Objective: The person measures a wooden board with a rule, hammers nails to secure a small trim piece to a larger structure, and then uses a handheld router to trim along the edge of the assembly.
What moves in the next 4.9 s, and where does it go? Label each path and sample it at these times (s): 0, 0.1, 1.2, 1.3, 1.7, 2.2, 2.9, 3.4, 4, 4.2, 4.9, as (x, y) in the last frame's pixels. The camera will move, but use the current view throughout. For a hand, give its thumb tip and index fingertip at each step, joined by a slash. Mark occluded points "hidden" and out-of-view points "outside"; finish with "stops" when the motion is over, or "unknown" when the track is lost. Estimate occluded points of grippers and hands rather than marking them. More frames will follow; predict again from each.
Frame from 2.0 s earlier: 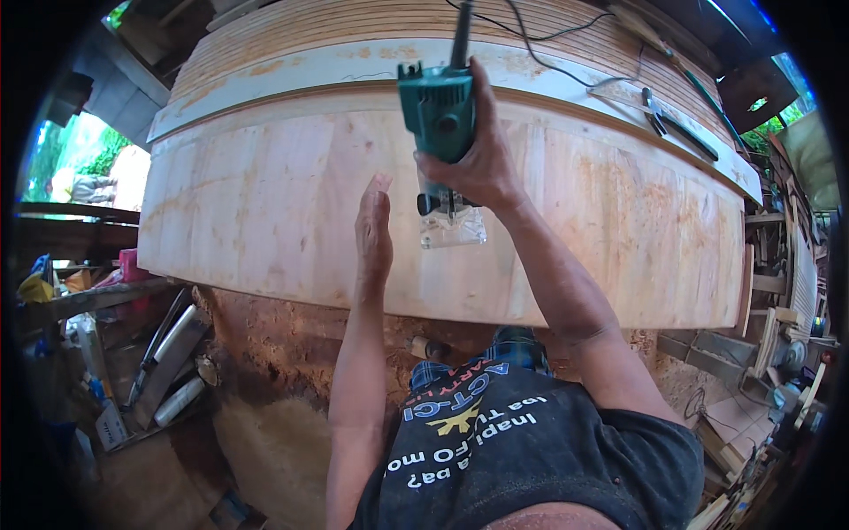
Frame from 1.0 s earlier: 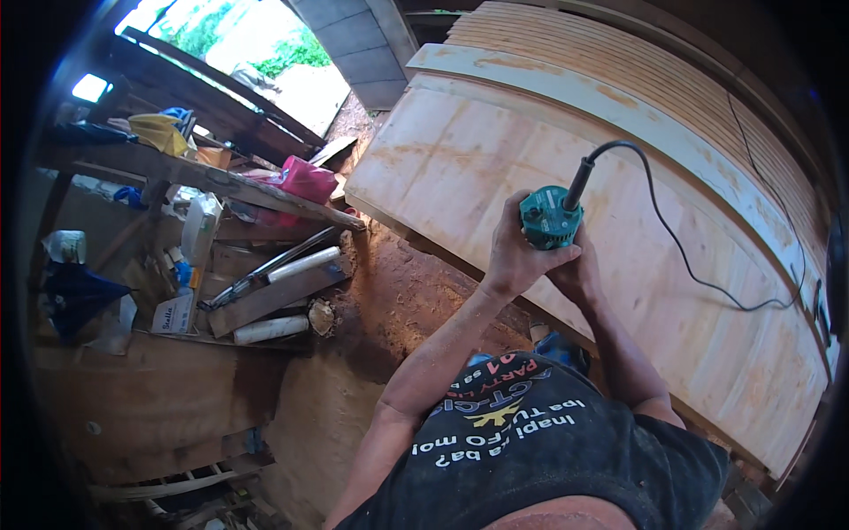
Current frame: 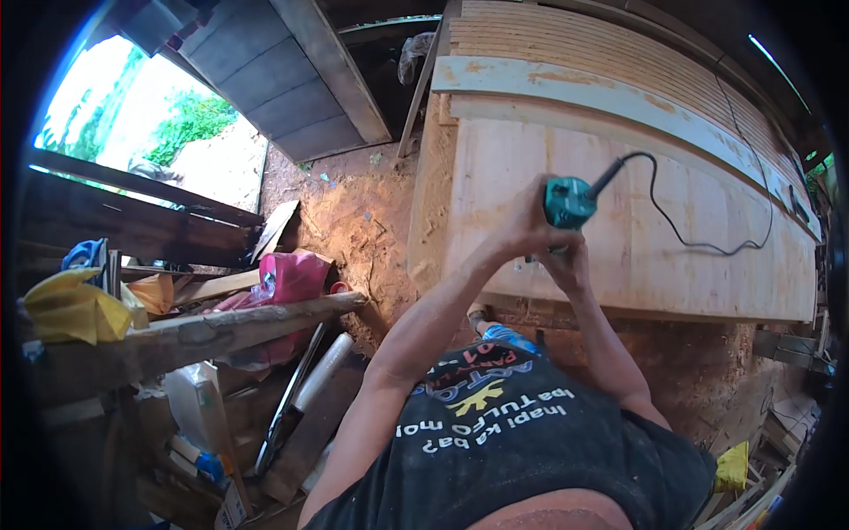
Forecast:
teal corded trim router: (566, 209) (565, 208) (545, 222) (543, 214) (545, 172) (537, 137) (542, 144) (535, 133) (540, 116) (541, 121) (525, 114)
left hand: (579, 236)/(560, 178) (570, 236)/(555, 179) (569, 179)/(575, 173) (572, 171)/(574, 169) (563, 109)/(562, 115) (551, 75)/(551, 80) (559, 79)/(561, 90) (568, 87)/(565, 88) (473, 117)/(495, 110) (479, 125)/(498, 117) (481, 128)/(489, 127)
right hand: (532, 250)/(550, 223) (525, 248)/(541, 224) (514, 219)/(549, 224) (514, 212)/(549, 220) (509, 160)/(544, 178) (502, 125)/(532, 140) (507, 134)/(536, 151) (510, 131)/(538, 148) (509, 103)/(535, 122) (511, 106)/(539, 129) (505, 101)/(527, 110)

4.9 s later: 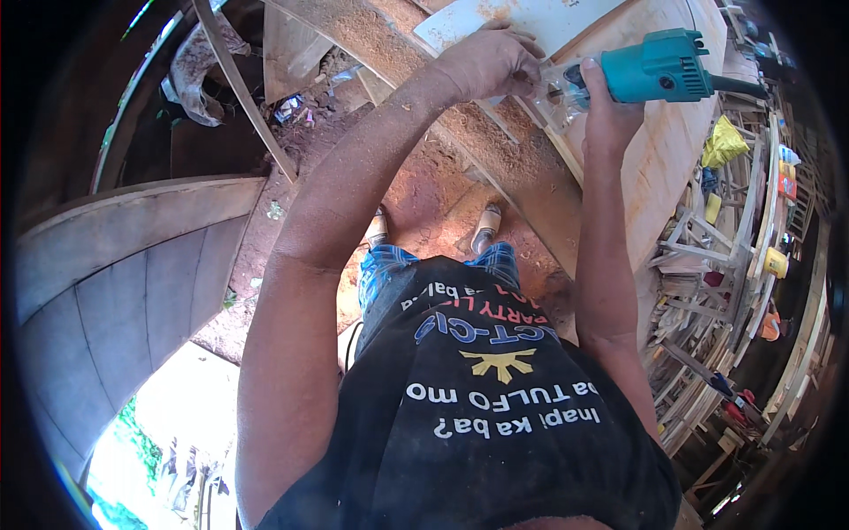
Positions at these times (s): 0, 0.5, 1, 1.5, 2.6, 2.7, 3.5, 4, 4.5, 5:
teal corded trim router: (630, 76) (629, 84) (654, 77) (725, 134) (672, 150) (672, 152) (688, 156) (685, 142) (672, 114) (652, 92)
left hand: (524, 89)/(532, 82) (531, 83)/(533, 81) (521, 29)/(524, 20) (491, 14)/(493, 4) (471, 224)/(473, 209) (434, 223)/(435, 212) unknown
right hand: (588, 58)/(612, 58) (582, 65)/(615, 66) (629, 62)/(635, 60) (726, 124)/(721, 117) (666, 140)/(663, 136) (666, 140)/(663, 136) (681, 141)/(678, 137) (677, 126)/(675, 124) (654, 98)/(656, 96) (627, 76)/(631, 76)

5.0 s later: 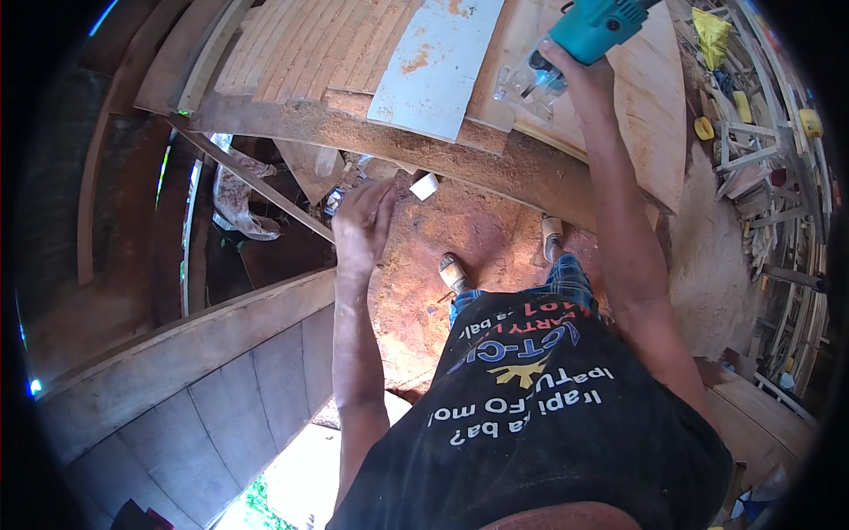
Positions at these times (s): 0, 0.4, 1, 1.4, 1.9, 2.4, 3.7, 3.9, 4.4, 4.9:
teal corded trim router: (578, 37) (540, 41) (531, 56) (532, 62) (530, 48) (595, 27) (517, 67) (514, 61) (521, 45) (519, 67)
left hand: (390, 189)/(388, 178) (482, 121)/(484, 95) (482, 116)/(483, 102) (488, 108)/(474, 95) (487, 100)/(478, 86) (366, 219)/(357, 214) (475, 120)/(477, 108) (478, 119)/(475, 110) (480, 105)/(480, 91) (472, 126)/(473, 113)
right hand: (547, 41)/(556, 36) (502, 49)/(523, 41) (490, 68)/(531, 57) (489, 70)/(531, 58) (491, 58)/(534, 48) (564, 27)/(571, 25) (487, 74)/(527, 67) (485, 73)/(526, 68) (488, 59)/(529, 51) (482, 81)/(525, 72)

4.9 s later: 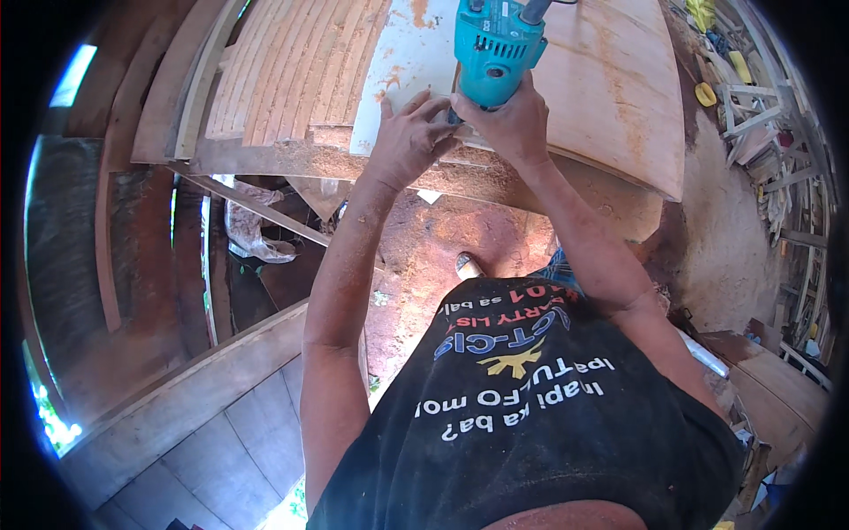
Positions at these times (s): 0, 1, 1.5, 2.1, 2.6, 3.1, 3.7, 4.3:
teal corded trim router: (492, 73) (491, 64) (496, 51) (486, 75) (490, 65) (496, 50) (493, 37) (496, 24)
left hand: (455, 141)/(455, 126) (465, 117)/(456, 102) (462, 116)/(457, 107) (462, 136)/(454, 112) (465, 117)/(454, 99) (467, 108)/(458, 95) (467, 97)/(458, 95) (466, 84)/(462, 74)
right hand: (454, 96)/(499, 77) (453, 85)/(500, 65) (457, 77)/(501, 57) (451, 100)/(496, 78) (454, 82)/(499, 65) (458, 72)/(503, 53) (458, 60)/(502, 43) (459, 44)/(503, 26)

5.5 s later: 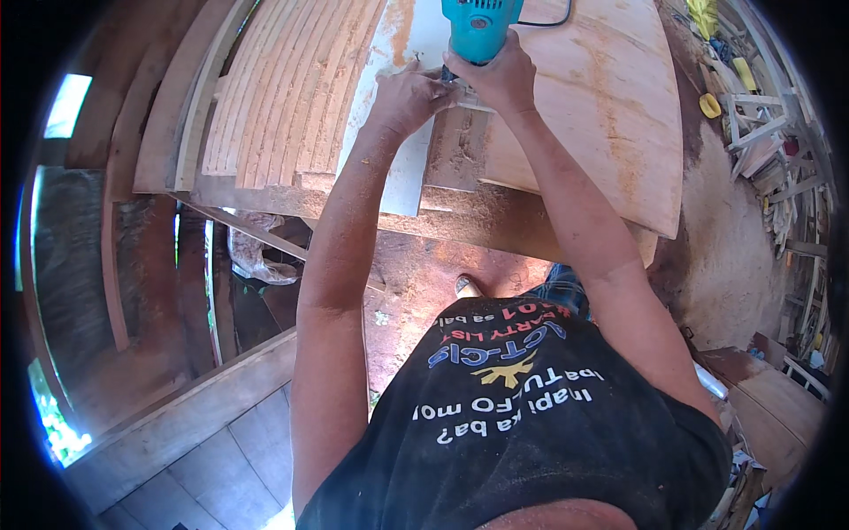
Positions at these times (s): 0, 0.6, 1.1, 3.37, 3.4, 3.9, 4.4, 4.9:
teal corded trim router: (478, 29) (477, 23) (477, 18) outside outside outside stops
left hand: (453, 100)/(450, 90) (453, 90)/(449, 80) (453, 83)/(449, 69) (465, 290)/(457, 267) (463, 291)/(457, 269) (406, 120)/(404, 104) (460, 58)/(461, 49) (465, 49)/(461, 40)
right hand: (443, 56)/(491, 35) (445, 47)/(491, 27) (444, 40)/(492, 23) (457, 6)/(475, 0) (460, 3)/outside (461, 4)/outside (459, 11)/(500, 3) (460, 9)/(499, 0)

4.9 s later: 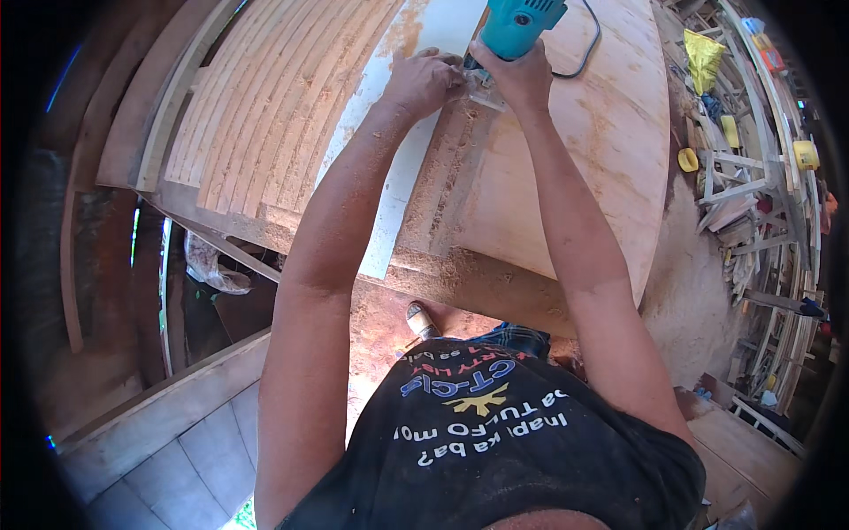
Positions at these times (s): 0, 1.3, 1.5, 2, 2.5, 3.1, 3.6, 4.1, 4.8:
teal corded trim router: (512, 32) (512, 19) (512, 17) (514, 12) (515, 6) outside outside outside outside
left hand: (463, 89)/(461, 77) (469, 75)/(467, 67) (470, 72)/(468, 65) (471, 66)/(470, 59) (473, 58)/(471, 53) (476, 50)/(476, 44) (477, 45)/(477, 39) (482, 39)/(481, 31) (483, 29)/(485, 24)
right hand: (471, 45)/(512, 42) (475, 33)/(521, 32) (476, 30)/(522, 30) (480, 25)/(523, 24) (481, 18)/(523, 19) (484, 10)/(524, 12) unknown

